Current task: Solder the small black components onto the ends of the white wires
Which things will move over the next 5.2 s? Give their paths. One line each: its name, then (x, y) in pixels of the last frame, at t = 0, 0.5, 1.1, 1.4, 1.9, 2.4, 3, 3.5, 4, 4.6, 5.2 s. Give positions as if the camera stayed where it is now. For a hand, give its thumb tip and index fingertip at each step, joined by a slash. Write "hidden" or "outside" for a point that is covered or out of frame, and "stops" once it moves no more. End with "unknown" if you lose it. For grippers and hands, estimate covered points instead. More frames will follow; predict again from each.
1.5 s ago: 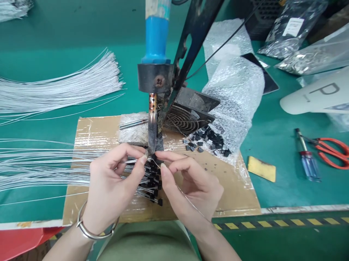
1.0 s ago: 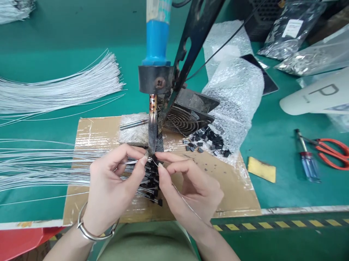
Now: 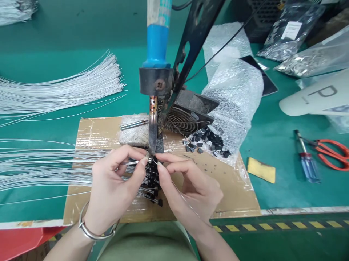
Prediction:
thin silver solder wire: (181, 194) (181, 195) (179, 192) (179, 192) (179, 191) (184, 187) (219, 181) (236, 169) (225, 167) (225, 169) (184, 201)
pair of white wires: (71, 162) (71, 161) (71, 161) (72, 161) (72, 161) (71, 162) (71, 173) hidden hidden hidden hidden
small black component: (150, 160) (150, 160) (150, 159) (150, 158) (149, 158) (149, 161) (151, 174) hidden hidden hidden hidden
pair of white wires: hidden hidden hidden hidden hidden hidden hidden hidden (50, 118) (19, 123) (30, 148)
left hand: (145, 159)/(147, 164) (145, 160)/(146, 165) (147, 159)/(148, 163) (147, 158)/(147, 162) (146, 159)/(147, 164) (144, 161)/(145, 166) (139, 172)/(142, 177) (128, 171)/(135, 162) (108, 104)/(109, 103) (82, 109)/(90, 115) (117, 182)/(114, 196)
right hand: (161, 167)/(161, 176) (161, 168)/(161, 176) (160, 167)/(160, 175) (159, 167)/(160, 174) (160, 167)/(160, 175) (170, 164)/(171, 173) (202, 158)/(204, 166) (260, 165)/(223, 158) (236, 159)/(212, 159) (233, 159)/(210, 161) (157, 187)/(157, 192)

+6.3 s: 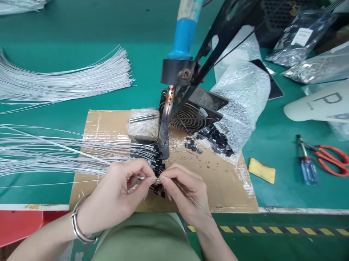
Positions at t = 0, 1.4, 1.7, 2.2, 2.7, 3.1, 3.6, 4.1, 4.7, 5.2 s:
thin silver solder wire: (188, 195) (192, 185) (193, 184) (194, 182) (194, 180) (192, 180) (193, 180) (193, 181) (195, 179) (197, 179)
pair of white wires: (74, 151) (89, 155) stops
left hand: (153, 176)/(152, 188) (155, 168)/(154, 176) (156, 168)/(153, 176) (155, 170)/(155, 179) (152, 168)/(153, 175) (152, 168)/(153, 173) (154, 165)/(154, 171) (154, 165)/(154, 171) (153, 169)/(154, 175) (154, 168)/(155, 173)
right hand: (162, 178)/(158, 187) (163, 169)/(158, 169) (161, 170)/(159, 169) (163, 170)/(160, 174) (166, 167)/(160, 170) (165, 167)/(161, 167) (168, 165)/(161, 165) (164, 166)/(161, 166) (165, 167)/(163, 169) (167, 166)/(164, 169)

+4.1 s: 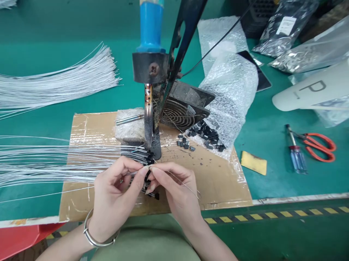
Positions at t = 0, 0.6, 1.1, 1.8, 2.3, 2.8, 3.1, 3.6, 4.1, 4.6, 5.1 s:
thin silver solder wire: (183, 183) (185, 181) (187, 181) (206, 178) (219, 174) (223, 176) (206, 180) (194, 184) (193, 186) (190, 185) (185, 186)
pair of white wires: (71, 167) (72, 167) (72, 167) (76, 167) (78, 169) (77, 168) (78, 168) (78, 167) (79, 167) (79, 164) (77, 158)
small black component: hidden hidden hidden (187, 147) (186, 148) (191, 157) (172, 165) (155, 167) (154, 168) (153, 164) (149, 156)
left hand: (144, 169)/(144, 175) (143, 173)/(145, 179) (144, 172)/(146, 177) (145, 168)/(146, 170) (146, 170)/(148, 172) (145, 168)/(146, 171) (146, 168)/(146, 171) (149, 169)/(152, 175) (149, 168)/(153, 174) (149, 165)/(148, 170) (146, 159)/(146, 163)
right hand: (153, 169)/(151, 170) (154, 171)/(152, 173) (156, 170)/(154, 173) (181, 157)/(176, 155) (189, 150)/(190, 150) (190, 155)/(193, 157) (171, 162)/(171, 161) (158, 165)/(154, 163) (156, 166)/(154, 164) (179, 164)/(162, 152) (168, 167)/(172, 178)

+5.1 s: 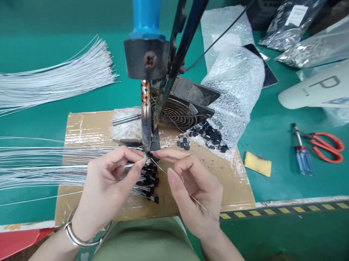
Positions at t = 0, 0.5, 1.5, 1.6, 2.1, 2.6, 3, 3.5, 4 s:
pair of white wires: (68, 164) (68, 161) (63, 159) (63, 159) (61, 159) (60, 160) stops
left hand: (145, 162)/(145, 167) (143, 159)/(143, 163) (141, 155)/(142, 159) stops
right hand: (168, 171)/(172, 184) (161, 169)/(169, 182) (161, 163)/(167, 177) (160, 163)/(167, 178) (160, 165)/(167, 177) (160, 164)/(167, 176) (159, 165)/(166, 176) stops

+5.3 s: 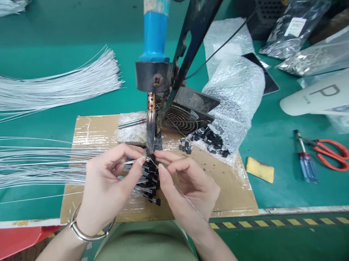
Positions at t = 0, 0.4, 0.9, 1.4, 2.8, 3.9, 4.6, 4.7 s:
thin silver solder wire: (181, 192) (180, 192) (180, 192) (178, 189) (245, 169) (236, 167) (231, 166) (232, 166)
pair of white wires: hidden hidden hidden hidden hidden (30, 117) (19, 123) (9, 124)
left hand: (144, 159)/(146, 165) (144, 160)/(145, 166) (143, 160)/(145, 166) (144, 162)/(145, 166) (119, 159)/(123, 156) (92, 108)/(91, 109) (92, 97)/(97, 94) (83, 97)/(87, 98)
right hand: (159, 169)/(164, 178) (160, 169)/(163, 178) (159, 169)/(163, 179) (158, 169)/(162, 176) (263, 159)/(231, 157) (246, 154)/(224, 159) (237, 156)/(223, 161) (240, 155)/(223, 161)

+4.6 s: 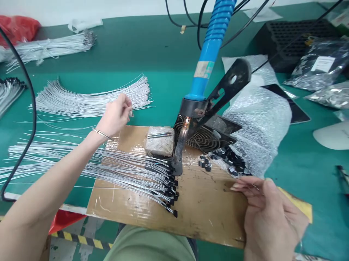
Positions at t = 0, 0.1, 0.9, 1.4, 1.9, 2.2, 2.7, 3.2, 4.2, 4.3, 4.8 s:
thin silver solder wire: (257, 188) (259, 189) (211, 210) (205, 214) (199, 215) (202, 215) (213, 214) (205, 213) (211, 208) (211, 208) (214, 207)
pair of white wires: (82, 123) (80, 123) (97, 157) (103, 163) (111, 165) (115, 166) stops
left hand: (131, 109)/(134, 107) (127, 109)/(128, 110) (151, 179)/(148, 188) (154, 184)/(149, 194) (169, 192)/(168, 204) (172, 189)/(171, 198) (171, 185)/(170, 191) (172, 186)/(171, 192) (169, 186)/(167, 191) (169, 186)/(167, 192) (170, 187)/(168, 195)
right hand: (264, 179)/(248, 183) (268, 179)/(248, 183) (173, 217)/(178, 180) (172, 193)/(170, 198) (177, 193)/(177, 203) (179, 192)/(180, 202) (190, 188)/(183, 191) (180, 192)/(175, 193) (180, 188)/(176, 187) (181, 188)/(176, 188) (183, 189)/(177, 191)

